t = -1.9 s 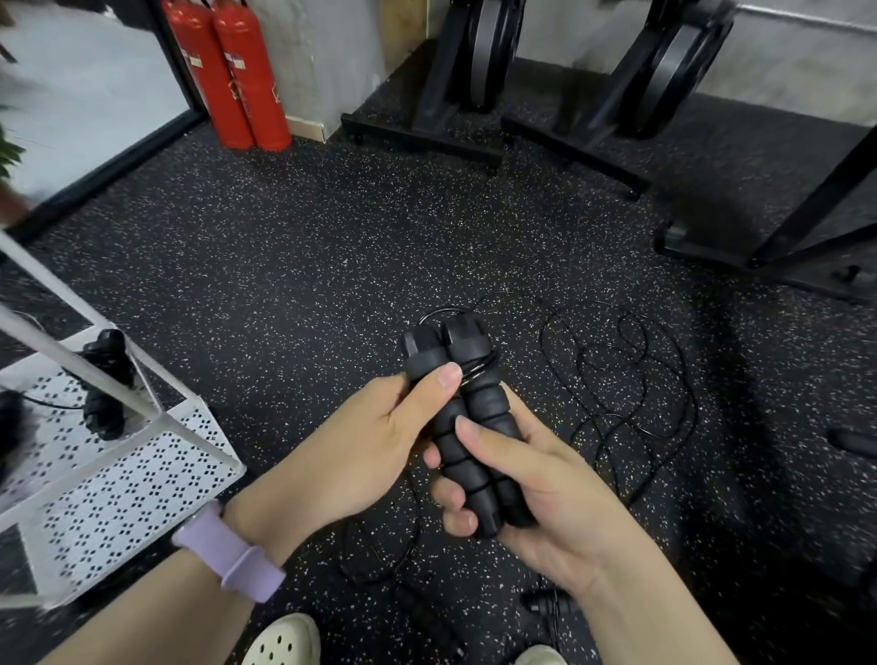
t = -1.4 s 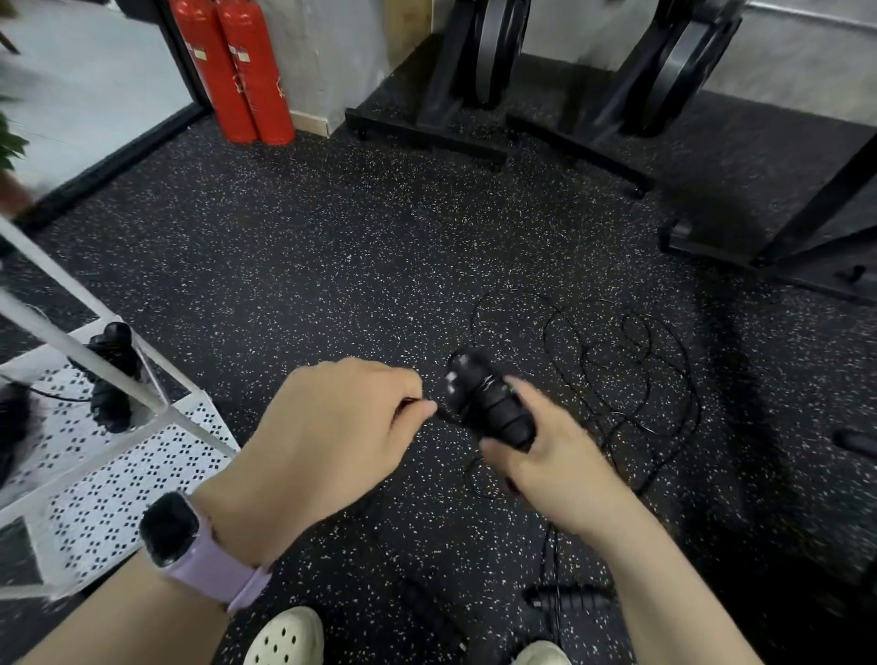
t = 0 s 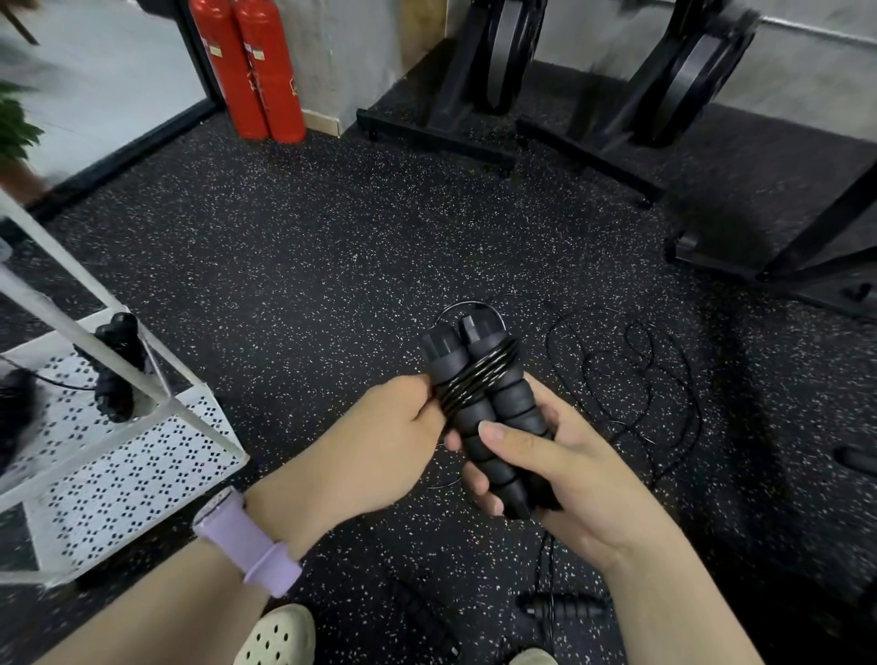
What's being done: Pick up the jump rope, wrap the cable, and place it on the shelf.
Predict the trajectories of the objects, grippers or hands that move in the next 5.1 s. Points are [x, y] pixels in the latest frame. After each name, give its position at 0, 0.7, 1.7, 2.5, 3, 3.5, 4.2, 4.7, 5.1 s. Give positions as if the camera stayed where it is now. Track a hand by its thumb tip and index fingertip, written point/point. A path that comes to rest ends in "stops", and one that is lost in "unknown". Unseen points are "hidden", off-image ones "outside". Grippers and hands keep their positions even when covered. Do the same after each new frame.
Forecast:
black jump rope with foam handles: [486, 404] [557, 367] [449, 460] [502, 379] [522, 373] [515, 381] [454, 502] [487, 441] [471, 416]
left hand: [438, 394]/[441, 436] [410, 375]/[365, 426] [423, 425]/[423, 456] [456, 382]/[468, 398] [437, 376]/[402, 403] [436, 374]/[407, 402] [475, 469]/[443, 457] [470, 393]/[475, 405] [427, 396]/[445, 403]
right hand: [474, 431]/[454, 394] [530, 377]/[529, 357] [452, 521]/[426, 463] [499, 387]/[470, 359] [516, 373]/[496, 352] [499, 388]/[498, 350] [455, 545]/[421, 462] [516, 495]/[460, 432] [470, 436]/[443, 399]

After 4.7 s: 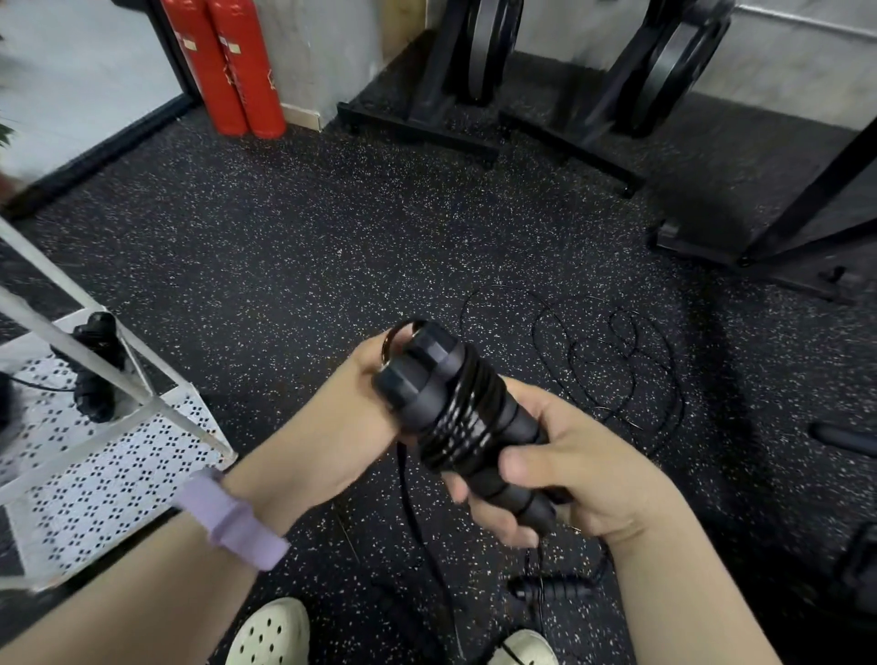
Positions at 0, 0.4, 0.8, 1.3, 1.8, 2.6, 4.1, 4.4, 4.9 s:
black jump rope with foam handles: [462, 422] [447, 400] [518, 349] [497, 365] [498, 375] [392, 490] [524, 346] [486, 373] [488, 533]
left hand: [446, 378]/[452, 390] [406, 383]/[422, 388] [432, 367]/[407, 392] [431, 386]/[410, 388] [414, 388]/[385, 397] [392, 410]/[373, 426] [412, 376]/[378, 402] [440, 411]/[405, 423] [505, 502]/[495, 464]
right hand: [484, 469]/[434, 414] [443, 417]/[418, 383] [506, 348]/[492, 332] [478, 372]/[490, 336] [478, 392]/[514, 340] [418, 556]/[353, 498] [503, 344]/[487, 335] [476, 357]/[474, 379] [462, 450]/[459, 500]

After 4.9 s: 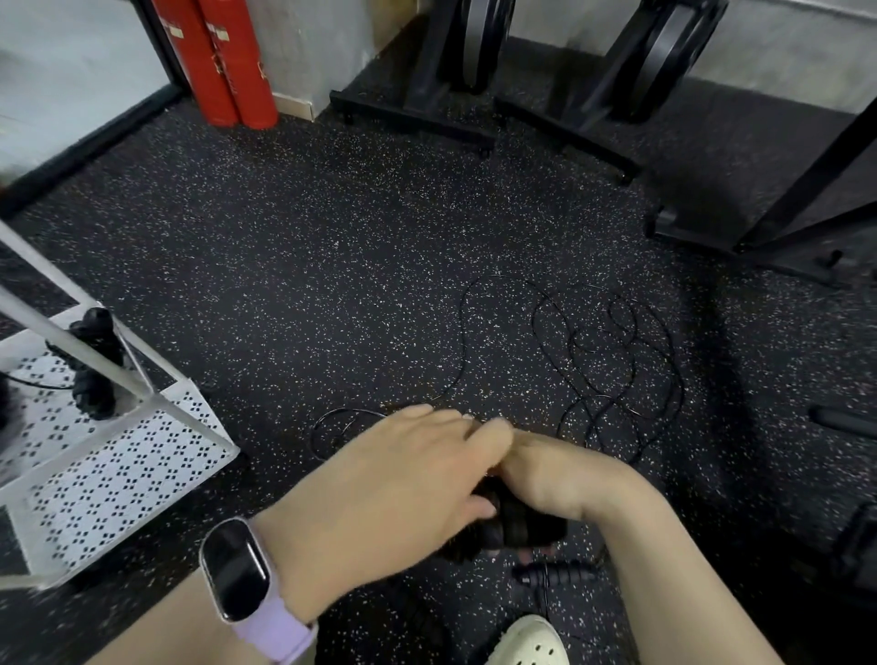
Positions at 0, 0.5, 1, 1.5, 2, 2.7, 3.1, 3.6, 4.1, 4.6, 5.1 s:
black jump rope with foam handles: [500, 521] [446, 527] [458, 450] [425, 368] [464, 377] [484, 375] [464, 379] [448, 384] [431, 390] [464, 383] [439, 393]
left hand: [518, 491]/[507, 452] [504, 472]/[476, 457] [474, 376]/[438, 444] [401, 307]/[381, 387] [477, 350]/[448, 400] [440, 327]/[395, 326] [418, 288]/[451, 333] [423, 267]/[438, 347] [444, 322]/[410, 377] [445, 332]/[454, 300] [408, 313]/[437, 302]
right hand: [471, 440]/[469, 490] [456, 391]/[446, 490] [502, 317]/[471, 384] [397, 431]/[428, 353] [416, 409]/[480, 335] [482, 434]/[401, 383] [473, 389]/[395, 409] [469, 373]/[358, 399] [390, 439]/[421, 346] [432, 400]/[433, 354] [405, 426]/[406, 355]

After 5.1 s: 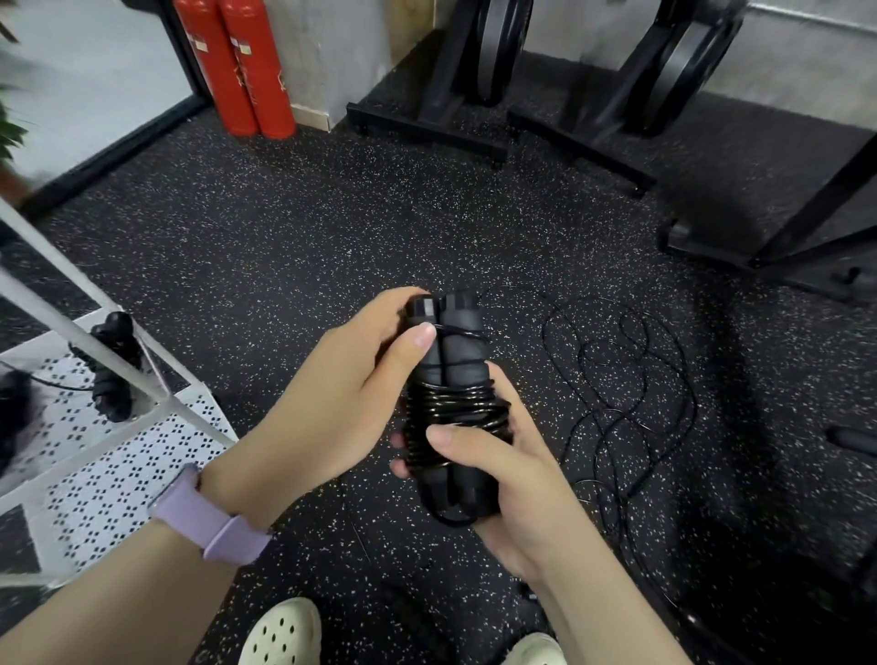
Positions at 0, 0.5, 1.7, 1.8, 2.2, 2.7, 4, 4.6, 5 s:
black jump rope with foam handles: [454, 406] [454, 449] [456, 455] [451, 452] [446, 457] [472, 464] [481, 496] [479, 481] [470, 411]
left hand: [425, 326]/[453, 316] [468, 364]/[475, 355] [438, 337]/[427, 393] [431, 331]/[419, 378] [448, 335]/[448, 370] [462, 334]/[443, 391] [464, 387]/[449, 416] [463, 399]/[466, 414] [417, 359]/[432, 366]
right hand: [420, 438]/[421, 367] [479, 366]/[446, 354] [481, 367]/[452, 401] [472, 364]/[444, 392] [471, 374]/[450, 397] [488, 359]/[498, 445] [496, 389]/[507, 455] [498, 400]/[503, 441] [500, 354]/[486, 389]

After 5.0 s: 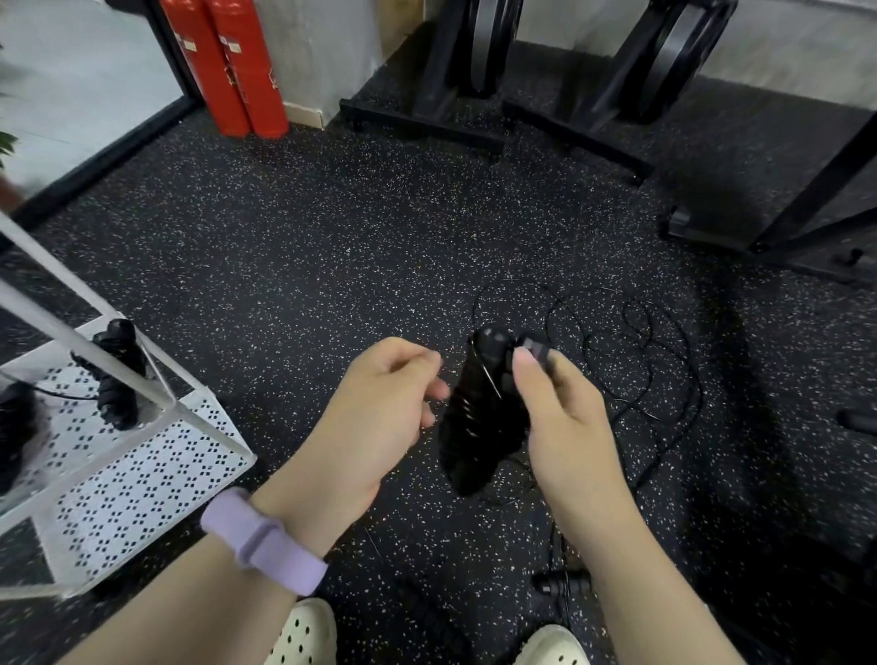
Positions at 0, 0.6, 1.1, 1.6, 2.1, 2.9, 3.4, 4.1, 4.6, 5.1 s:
black jump rope with foam handles: [485, 409] [462, 334] [462, 357] [361, 347] [61, 420] [60, 481] [140, 580] [182, 474] [197, 438] hidden
left hand: [428, 357]/[444, 364] [455, 378]/[467, 355] [473, 343]/[472, 347] [364, 333]/[367, 340] [61, 403]/[93, 405] [79, 483]/[74, 478] [160, 589]/[172, 569] unknown
right hand: [514, 350]/[500, 386] [503, 362]/[519, 312] [480, 358]/[490, 320] [383, 342]/[391, 309] [62, 406]/[70, 380] [92, 458]/[80, 445] [156, 560]/[170, 542] [312, 466]/[306, 455] [305, 461]/[293, 452] [299, 440]/[285, 421]

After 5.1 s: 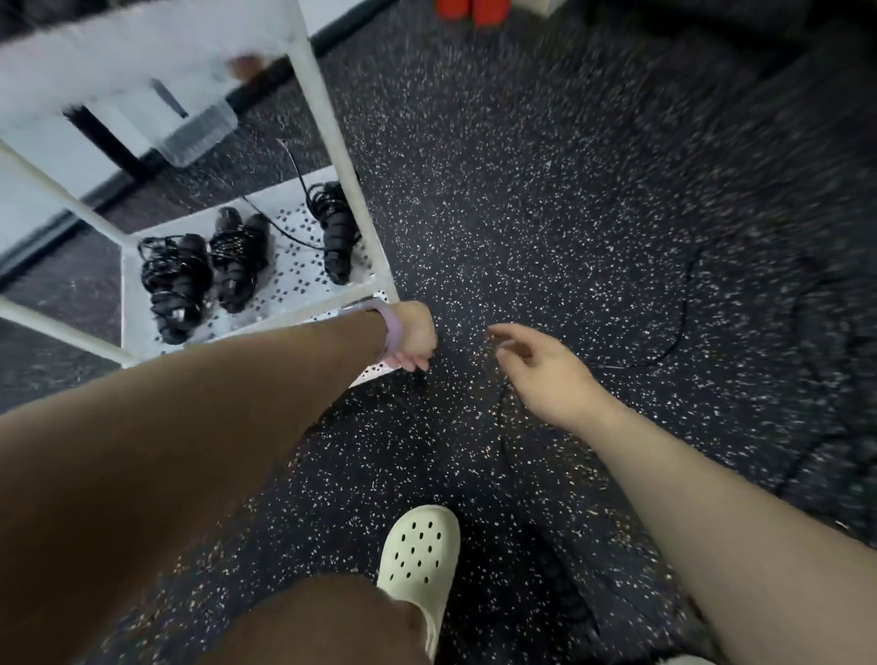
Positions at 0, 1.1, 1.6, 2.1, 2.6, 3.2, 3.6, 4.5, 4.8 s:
black jump rope with foam handles: [559, 576] [559, 576] [559, 576] [604, 568] [774, 538] outside [824, 469] outside outside
left hand: [426, 351]/[422, 358] [654, 391]/[630, 383] [587, 542]/[541, 548] [612, 514]/[576, 513] [846, 471]/[854, 490] outside outside outside outside
right hand: [506, 348]/[490, 323] outside outside/[857, 423] [859, 466]/[811, 414] outside outside outside/[867, 398] outside outside

